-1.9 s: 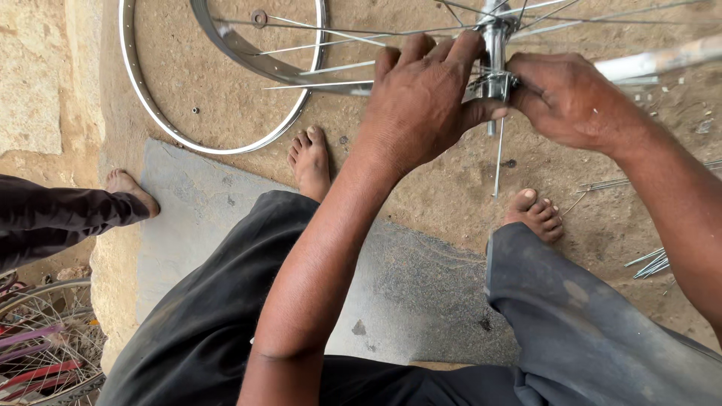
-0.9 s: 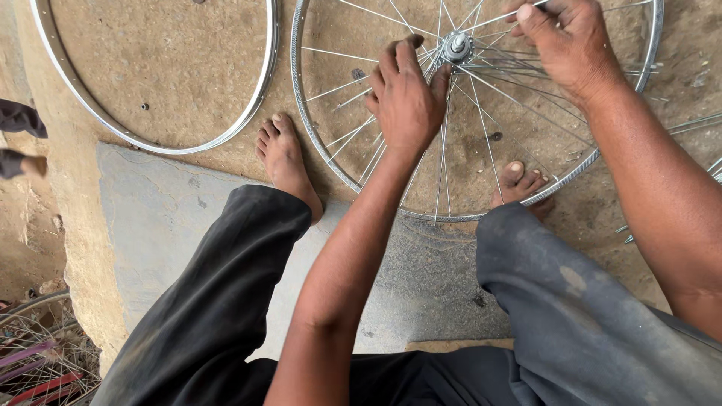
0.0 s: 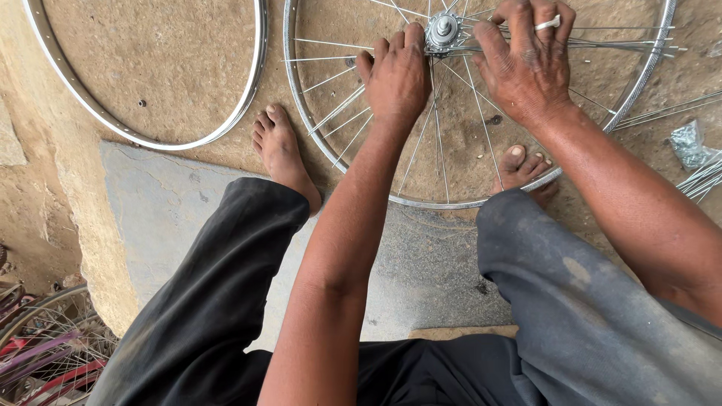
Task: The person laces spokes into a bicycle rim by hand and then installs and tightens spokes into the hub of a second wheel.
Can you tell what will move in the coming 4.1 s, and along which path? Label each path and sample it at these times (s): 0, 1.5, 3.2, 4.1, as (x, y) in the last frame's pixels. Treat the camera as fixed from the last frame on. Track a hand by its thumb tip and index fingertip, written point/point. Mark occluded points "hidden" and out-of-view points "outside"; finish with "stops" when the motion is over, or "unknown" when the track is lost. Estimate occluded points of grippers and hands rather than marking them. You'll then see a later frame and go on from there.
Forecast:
spoked bicycle wheel: (443, 30) (427, 30) (429, 29) (428, 37)
left hand: (413, 61)/(411, 35) (449, 70)/(435, 67) (449, 100)/(442, 107) (470, 92)/(467, 101)
right hand: (490, 58)/(494, 42) (469, 67)/(474, 45) unknown

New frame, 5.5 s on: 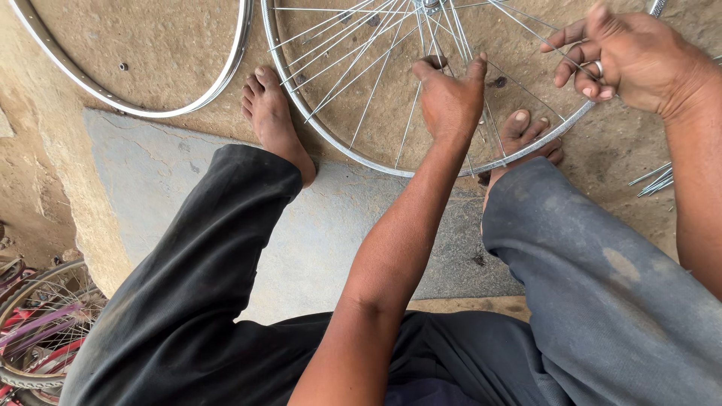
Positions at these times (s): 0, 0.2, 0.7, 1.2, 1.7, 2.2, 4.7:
spoked bicycle wheel: (431, 6) (426, 7) outside outside outside outside (437, 3)
small plastic bag of spoke nipples: (711, 111) (711, 111) (711, 111) (701, 109) (691, 82) (698, 72) hidden
left hand: (483, 56)/(437, 60) (467, 56)/(444, 66) (481, 74)/(432, 45) (528, 54)/(533, 20) (527, 58)/(508, 48) (539, 41)/(518, 35) (610, 19)/(594, 16)
right hand: (586, 19)/(546, 54) (539, 68)/(532, 65) (527, 112)/(529, 106) (686, 125)/outside (677, 111)/(700, 104) (585, 103)/(586, 92) (681, 7)/(675, 5)

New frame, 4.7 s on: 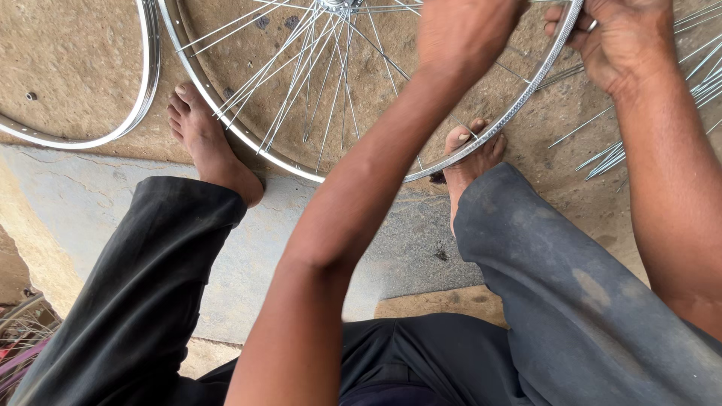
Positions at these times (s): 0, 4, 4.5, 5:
small plastic bag of spoke nipples: (607, 40) (607, 40) (607, 40) (620, 33)

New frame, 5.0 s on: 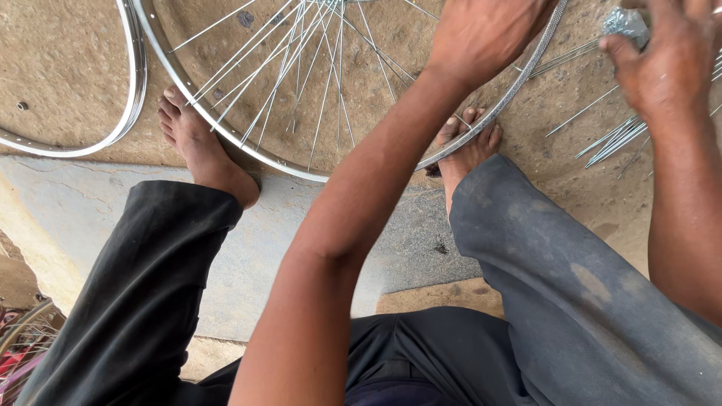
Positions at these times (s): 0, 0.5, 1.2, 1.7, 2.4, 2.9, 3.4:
spoked bicycle wheel: (324, 9) (329, 13) (336, 22) (334, 25) stops
small plastic bag of spoke nipples: (624, 26) (626, 35) (583, 94) hidden hidden hidden hidden
right hand: (614, 42)/(637, 12) (624, 56)/(647, 44) (623, 70)/(627, 65) (555, 33)/(565, 29) (554, 34)/(566, 33) (551, 37)/(564, 32) (547, 49)/(557, 33)

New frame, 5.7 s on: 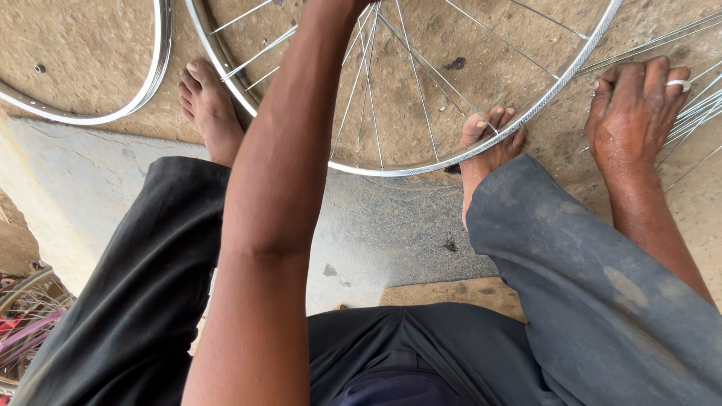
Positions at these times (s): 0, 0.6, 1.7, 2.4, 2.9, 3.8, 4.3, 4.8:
spoked bicycle wheel: hidden (360, 20) (377, 18) (374, 19) (377, 21) (384, 15) (381, 22) (380, 26)
small metal spoke nipple: hidden hidden hidden hidden hidden (598, 66) (571, 73) (569, 65)
right hand: (605, 95)/(612, 92) (564, 81)/(554, 89) (566, 48)/(582, 25) (477, 87)/(481, 88) (529, 60)/(533, 50) (597, 71)/(607, 63) (570, 66)/(580, 63) (570, 68)/(579, 66)

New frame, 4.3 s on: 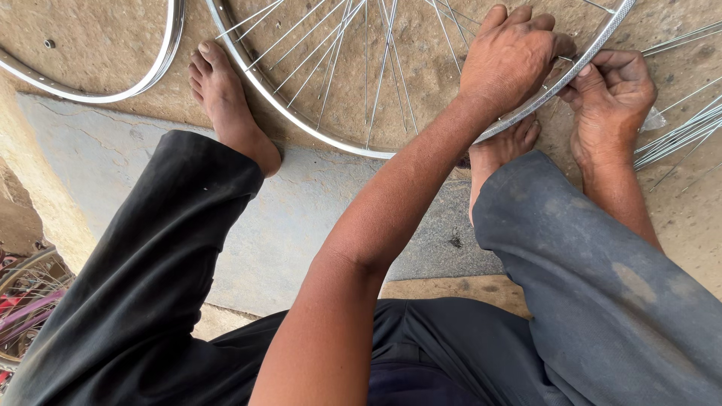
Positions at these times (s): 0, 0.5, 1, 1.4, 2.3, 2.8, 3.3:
spoked bicycle wheel: (389, 6) (387, 10) (387, 16) (390, 27) (388, 24) stops
small metal spoke nipple: (582, 68) (581, 59) (579, 58) (582, 54) (578, 53) (575, 53) hidden
left hand: (565, 63)/(565, 51) (571, 58)/(571, 45) (573, 60)/(571, 44) (569, 63)/(578, 38) (575, 46)/(570, 43) (577, 56)/(572, 41) (578, 53)/(568, 50)

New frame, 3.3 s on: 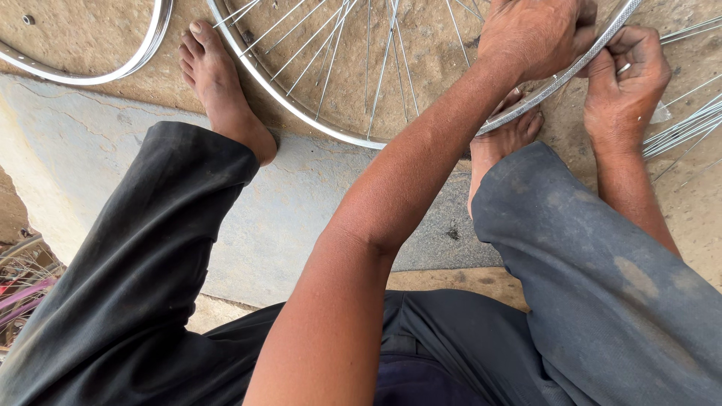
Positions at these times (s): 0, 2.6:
right hand: (596, 42)/(603, 41) (617, 17)/(626, 16)

